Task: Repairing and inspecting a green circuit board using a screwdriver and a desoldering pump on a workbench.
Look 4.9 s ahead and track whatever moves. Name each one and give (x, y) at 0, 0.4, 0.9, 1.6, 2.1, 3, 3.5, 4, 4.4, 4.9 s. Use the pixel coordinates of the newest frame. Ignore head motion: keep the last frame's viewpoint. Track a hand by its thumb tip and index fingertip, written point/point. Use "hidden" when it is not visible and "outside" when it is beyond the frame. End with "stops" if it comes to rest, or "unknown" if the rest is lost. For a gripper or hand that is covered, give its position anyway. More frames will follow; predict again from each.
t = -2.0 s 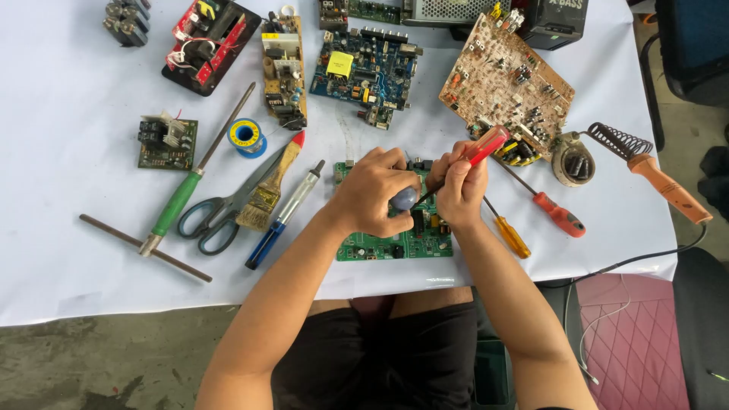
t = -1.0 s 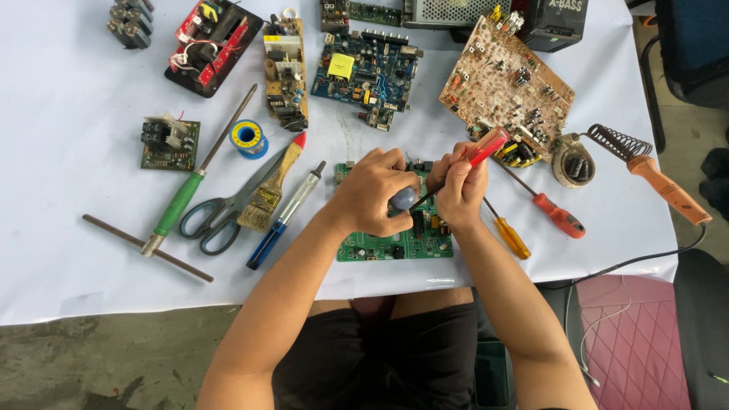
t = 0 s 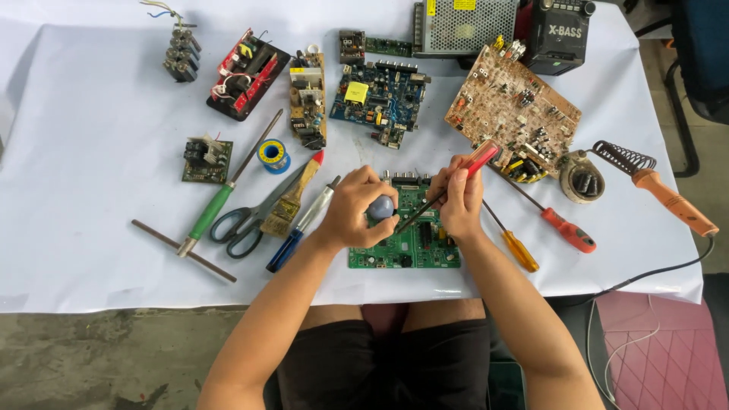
right hand: (468, 174)/(449, 173) (443, 181)/(436, 176) (443, 182)/(437, 177) (448, 180)/(439, 177) stops

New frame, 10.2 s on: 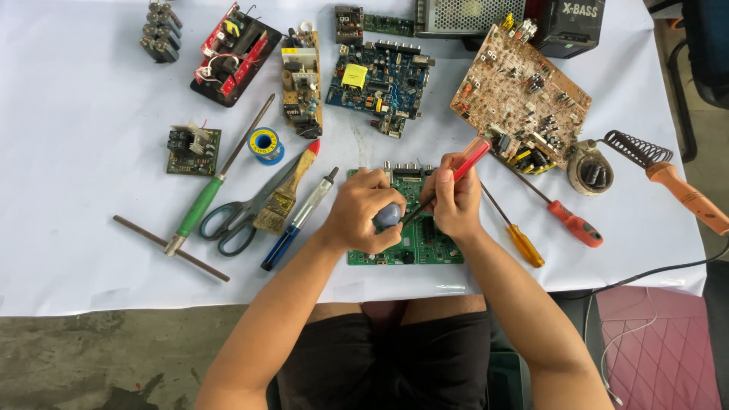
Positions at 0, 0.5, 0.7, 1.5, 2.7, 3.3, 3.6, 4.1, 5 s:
tool with round blue-gray handle: (388, 214) (388, 215) (387, 215) (385, 215) (385, 215) (381, 215) (381, 216) (383, 216) (354, 199)
left hand: (402, 224)/(399, 215) (400, 225)/(397, 216) (400, 224)/(397, 215) (399, 225)/(394, 215) (398, 225)/(393, 215) (394, 227)/(390, 217) (393, 227)/(389, 217) (396, 226)/(392, 216) (373, 204)/(365, 200)
right hand: (450, 172)/(439, 173) (456, 169)/(443, 171) (461, 172)/(447, 172) (456, 175)/(444, 174) (461, 168)/(450, 168) (450, 172)/(439, 173) (457, 169)/(444, 168) (451, 171)/(438, 170) (466, 160)/(456, 163)

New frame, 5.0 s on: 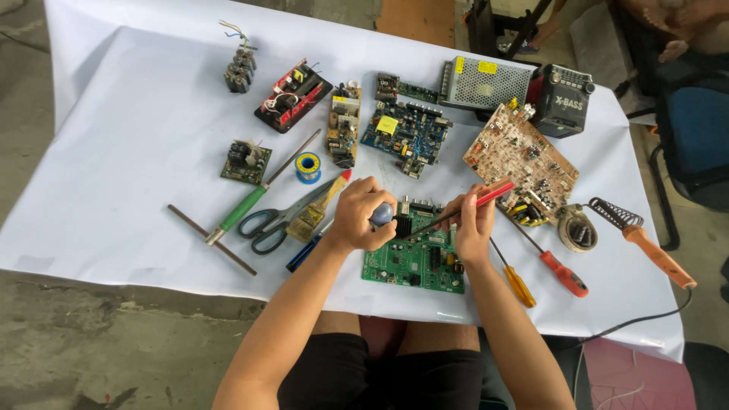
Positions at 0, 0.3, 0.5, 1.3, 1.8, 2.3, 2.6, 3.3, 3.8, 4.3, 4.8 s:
red-handled screwdriver: (464, 207) (446, 213) (436, 216) stops
tool with round blue-gray handle: (382, 214) (372, 242) (357, 241) (363, 233) (360, 234) stops
left hand: (396, 221)/(391, 216) (387, 248)/(380, 240) (373, 242)/(365, 238) (379, 230)/(372, 226) (379, 230)/(371, 227) (374, 225)/(366, 225) stops
right hand: (476, 196)/(468, 198) (449, 205)/(447, 204) (435, 212)/(435, 209) stops

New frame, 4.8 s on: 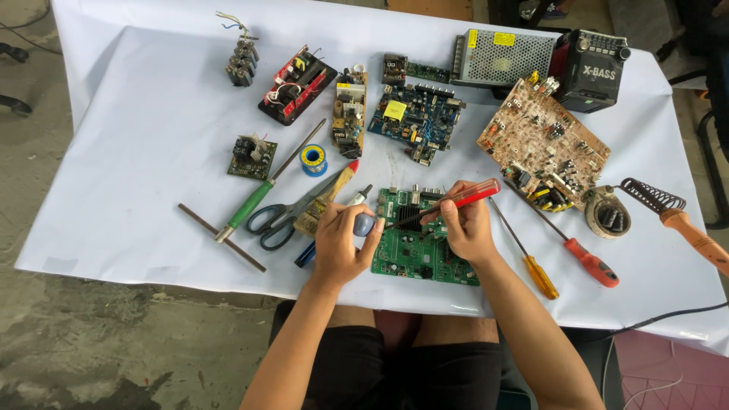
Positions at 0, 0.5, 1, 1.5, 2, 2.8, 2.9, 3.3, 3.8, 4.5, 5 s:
red-handled screwdriver: (448, 205) (447, 203) (446, 205) (446, 206) (445, 207) (444, 209) (445, 209) (444, 210) (441, 211) (459, 206) (474, 202)
tool with round blue-gray handle: (363, 224) (362, 224) (363, 224) (364, 226) (362, 226) (362, 229) (361, 228) (362, 228) (363, 235) (365, 240) (362, 243)
left hand: (381, 218)/(371, 217) (381, 218)/(370, 217) (381, 218)/(370, 216) (382, 220)/(372, 220) (382, 220)/(372, 219) (379, 222)/(370, 223) (378, 223)/(369, 223) (379, 223)/(370, 224) (381, 233)/(372, 232) (381, 239)/(373, 238) (379, 241)/(371, 241)
right hand: (447, 201)/(448, 197) (450, 200)/(450, 193) (448, 201)/(448, 194) (445, 203)/(444, 197) (446, 205)/(447, 197) (443, 206)/(443, 201) (445, 204)/(445, 198) (443, 208)/(443, 202) (441, 208)/(440, 201) (469, 199)/(461, 194) (489, 196)/(479, 189)

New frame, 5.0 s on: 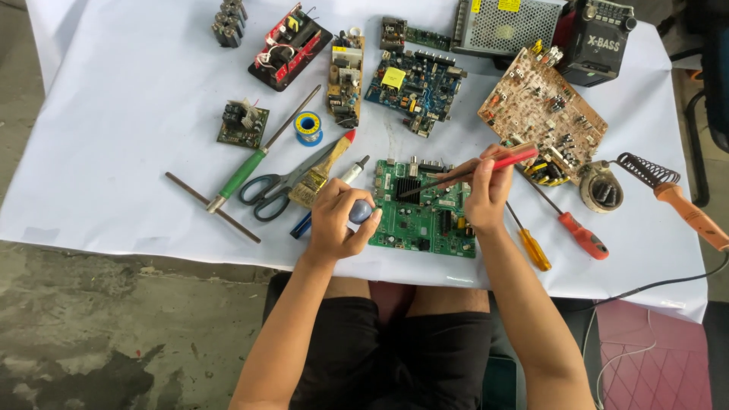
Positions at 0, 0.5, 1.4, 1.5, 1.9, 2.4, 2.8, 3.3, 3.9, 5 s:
red-handled screwdriver: (473, 172) (477, 217) (472, 229) (474, 228) (466, 226) (471, 226) (466, 227) (455, 229) (446, 231) (454, 228)
tool with round blue-gray handle: (360, 211) (360, 214) (381, 214) (380, 213) (379, 211) (382, 213) (381, 213) (358, 219) stops
left hand: (377, 209)/(369, 209) (377, 212)/(369, 210) (397, 220)/(392, 208) (397, 220)/(392, 208) (396, 217)/(393, 205) (397, 217)/(393, 207) (397, 217)/(393, 208) (375, 218)/(374, 211) (375, 213)/(372, 209) (379, 212)/(370, 206)
right hand: (488, 165)/(478, 158) (502, 214)/(489, 205) (488, 231)/(478, 218) (484, 231)/(474, 217) (478, 232)/(468, 216) (486, 231)/(477, 215) (482, 231)/(471, 218) (472, 241)/(463, 224) (453, 246)/(453, 228) (459, 243)/(460, 223)

